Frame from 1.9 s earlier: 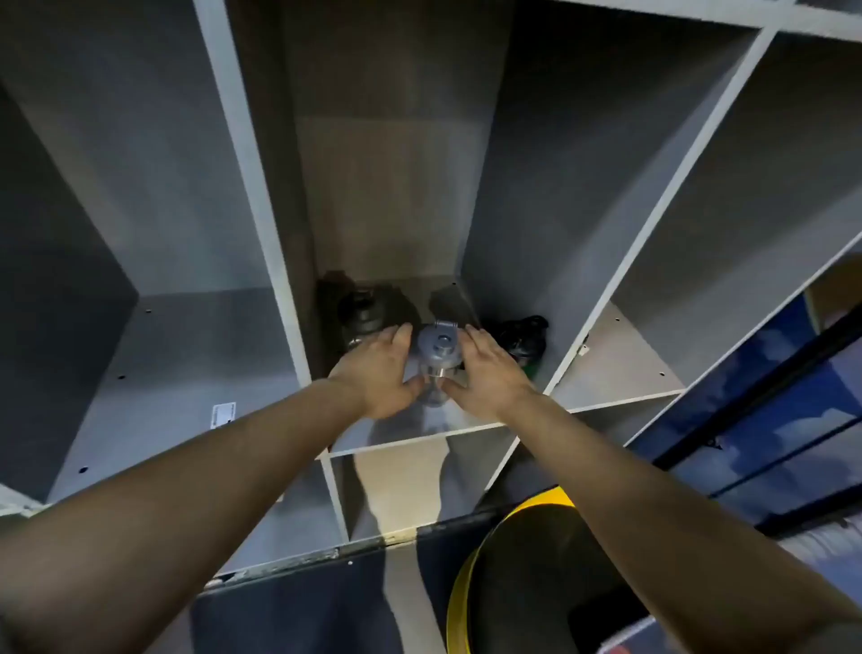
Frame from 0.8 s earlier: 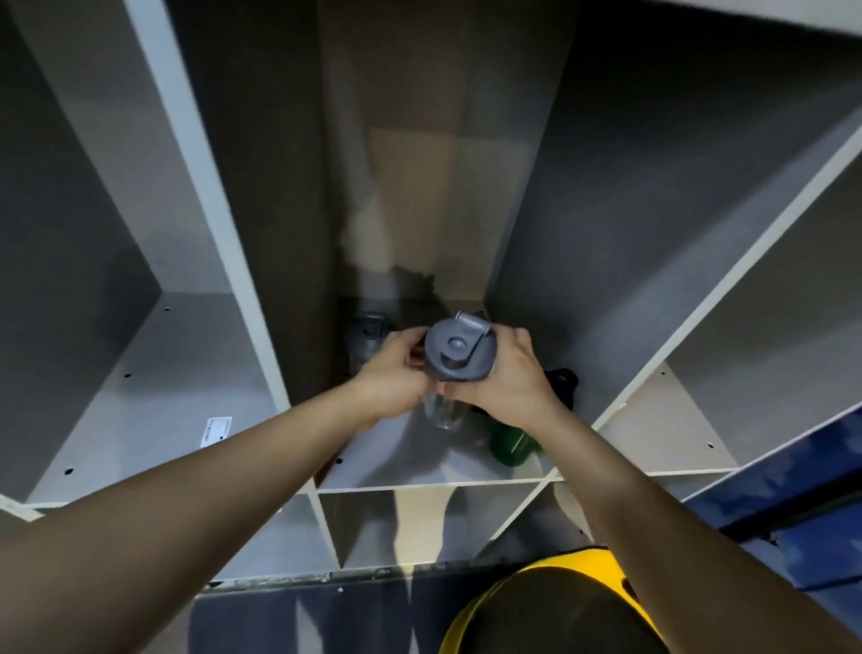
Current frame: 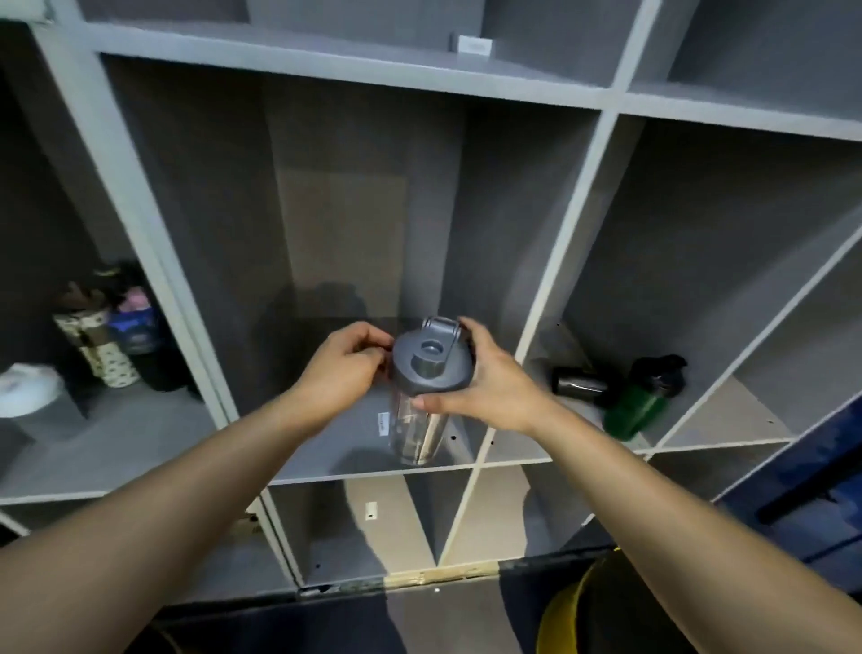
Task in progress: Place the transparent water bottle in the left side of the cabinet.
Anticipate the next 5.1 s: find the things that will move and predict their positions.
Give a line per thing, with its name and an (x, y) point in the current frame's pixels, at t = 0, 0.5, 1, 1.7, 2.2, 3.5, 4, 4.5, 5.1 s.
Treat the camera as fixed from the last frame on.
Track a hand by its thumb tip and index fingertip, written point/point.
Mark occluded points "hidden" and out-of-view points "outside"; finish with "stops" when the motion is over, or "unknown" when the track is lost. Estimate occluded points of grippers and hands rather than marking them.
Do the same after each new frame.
clear shaker bottle with gray lid: (426, 390) (325, 389) (305, 395) stops
clear shaker bottle with gray lid and red print: (525, 343) (525, 343) (525, 343) (525, 343) (525, 343) (503, 354) (552, 350) (609, 361) (394, 391)
left hand: (379, 355)/(397, 348) (298, 379)/(312, 364) (277, 372)/(294, 374) (348, 326)/(344, 315) (590, 388)/(582, 381) (529, 356)/(531, 354) (562, 353)/(547, 337) (592, 366)/(588, 353) (349, 380)/(359, 366)
right hand: (415, 405)/(448, 321) (317, 409)/(326, 359) (294, 409)/(308, 371) (354, 347)/(360, 323) (601, 396)/(602, 401) (491, 370)/(494, 342) (554, 356)/(552, 330) (621, 372)/(615, 308) (381, 407)/(390, 326)

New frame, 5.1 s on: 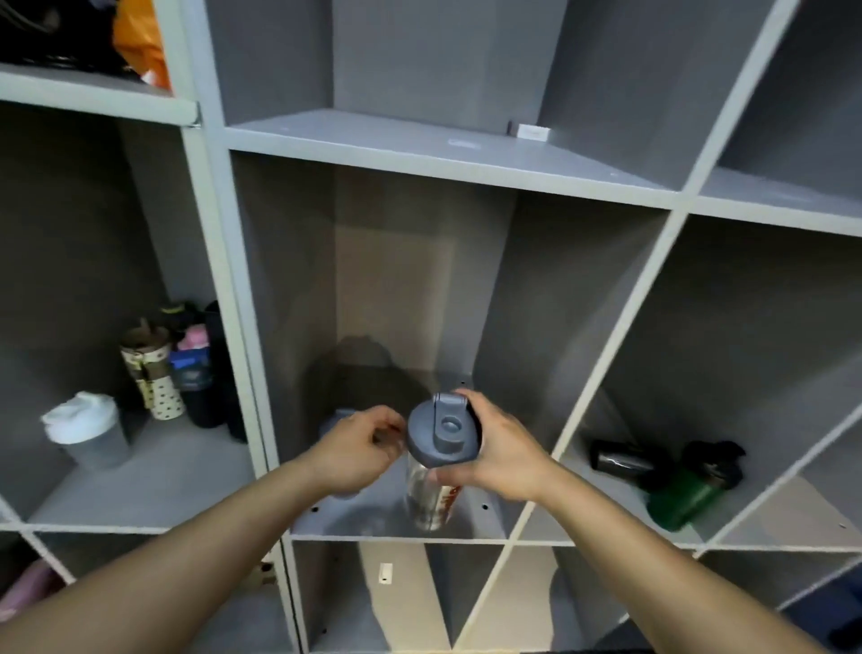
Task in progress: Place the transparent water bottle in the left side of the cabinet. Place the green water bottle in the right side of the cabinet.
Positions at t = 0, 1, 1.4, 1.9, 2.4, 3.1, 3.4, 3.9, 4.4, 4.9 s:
clear shaker bottle with gray lid and red print: (438, 458) (410, 453) stops
green bottle with black lid: (691, 487) (691, 487) (691, 487) (691, 487) (691, 487) (687, 478) (685, 477) (701, 502) (513, 527) (485, 464)
left hand: (399, 446)/(409, 432) (401, 457)/(409, 440) (394, 451)/(394, 434) (549, 486)/(528, 484) (718, 483)/(705, 454) (714, 477)/(709, 444) (708, 475)/(713, 452) (676, 495)/(681, 475) (479, 509)/(502, 471) (460, 468)/(479, 446)
right hand: (431, 480)/(443, 395) (411, 464)/(410, 417) (406, 453)/(420, 402) (546, 464)/(548, 468) (741, 482)/(741, 458) (699, 472)/(736, 440) (693, 477)/(721, 444) (713, 514)/(731, 425) (524, 547)/(540, 438) (488, 479)/(497, 400)

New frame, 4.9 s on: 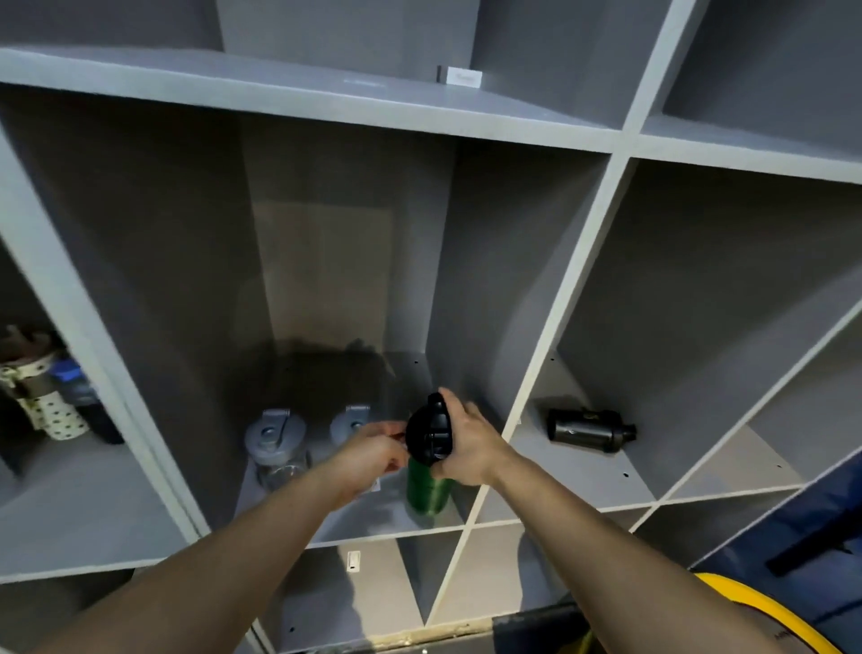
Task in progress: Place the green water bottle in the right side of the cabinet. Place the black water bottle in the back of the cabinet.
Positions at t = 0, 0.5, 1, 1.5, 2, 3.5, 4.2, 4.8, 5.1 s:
green bottle with black lid: (430, 457) (422, 429) (426, 435) stops
black shaker bottle: (589, 430) (589, 430) (589, 430) (589, 430) hidden (588, 424) (655, 417) (354, 386) (320, 350)
left hand: (399, 467)/(421, 440) (404, 426)/(419, 414) (406, 437)/(426, 423) (415, 415)/(414, 399) (584, 483)/(591, 476) (599, 446)/(580, 432) (674, 466)/(644, 390) (404, 450)/(328, 383) (350, 398)/(293, 357)
right hand: (432, 475)/(440, 386) (427, 436)/(433, 370) (430, 443)/(435, 377) (424, 423)/(435, 377) (614, 473)/(606, 472) (608, 455)/(604, 417) (664, 426)/(648, 348) (292, 393)/(379, 310) (286, 354)/(335, 291)

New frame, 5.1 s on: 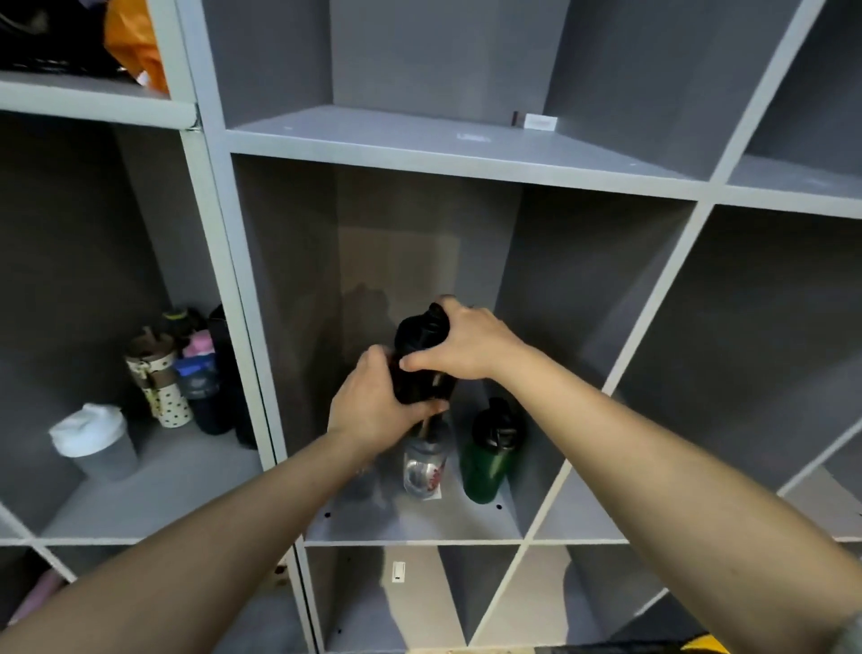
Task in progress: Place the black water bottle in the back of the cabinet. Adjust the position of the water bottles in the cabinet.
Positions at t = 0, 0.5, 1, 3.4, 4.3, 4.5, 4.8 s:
black shaker bottle: (423, 360) (422, 370) (417, 398) (365, 406) stops
left hand: (448, 403)/(397, 364) (395, 395)/(379, 379) (383, 427)/(368, 402) (316, 419)/(333, 437) (326, 421)/(340, 439) (361, 419)/(352, 399) (401, 443)/(397, 417)
right hand: (401, 361)/(433, 310) (417, 380)/(425, 329) (417, 411)/(418, 367) (370, 476)/(368, 439) (371, 464)/(377, 431) (399, 446)/(394, 415) (446, 449)/(446, 415)

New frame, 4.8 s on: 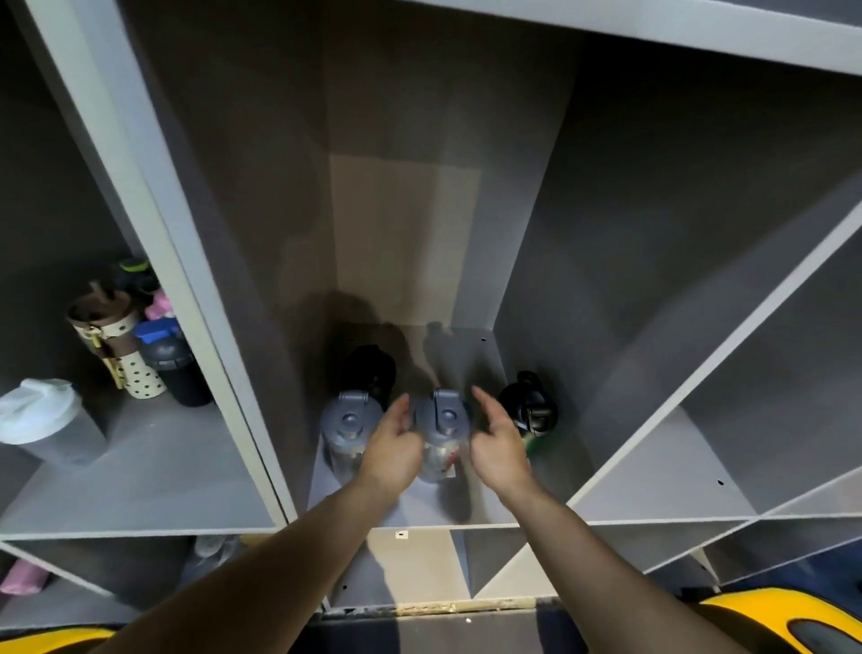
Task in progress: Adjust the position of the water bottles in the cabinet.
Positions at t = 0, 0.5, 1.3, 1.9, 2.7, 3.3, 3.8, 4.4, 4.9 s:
green bottle with black lid: (527, 415) (527, 415) (527, 415) (527, 415) (526, 427) (523, 430) (520, 430) (517, 430) (513, 430)
left hand: (416, 432)/(410, 398) (429, 462)/(438, 421) (417, 469)/(420, 428) (447, 412)/(435, 373) (505, 389)/(515, 400) (500, 384)/(510, 400) (507, 385)/(515, 398) (507, 391)/(528, 406) (507, 391)/(517, 398)
right hand: (470, 437)/(469, 394) (463, 456)/(468, 417) (464, 465)/(466, 418) (486, 430)/(483, 388) (564, 404)/(540, 410) (565, 414)/(544, 412) (557, 416)/(546, 418) (566, 408)/(552, 411) (565, 405)/(546, 413)

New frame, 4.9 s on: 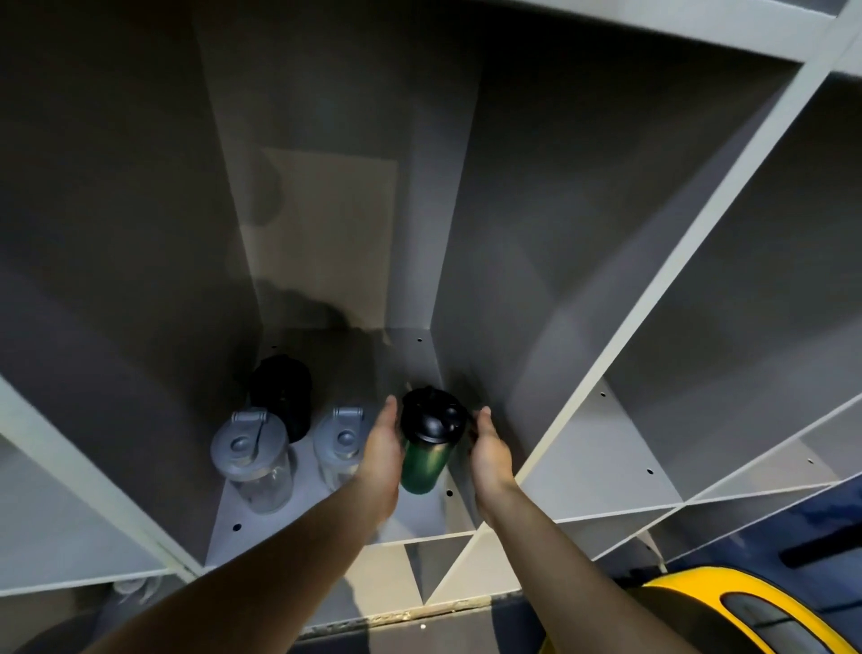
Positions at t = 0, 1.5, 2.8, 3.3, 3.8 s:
green bottle with black lid: (430, 440) (428, 444) (411, 464) stops
left hand: (409, 402)/(426, 407) (394, 401)/(413, 410) (272, 338)/(292, 353) (218, 352)/(216, 357) (230, 344)/(230, 358)
right hand: (480, 410)/(467, 418) (482, 425)/(461, 419) (363, 358)/(364, 355) (311, 366)/(308, 377) (312, 374)/(308, 384)

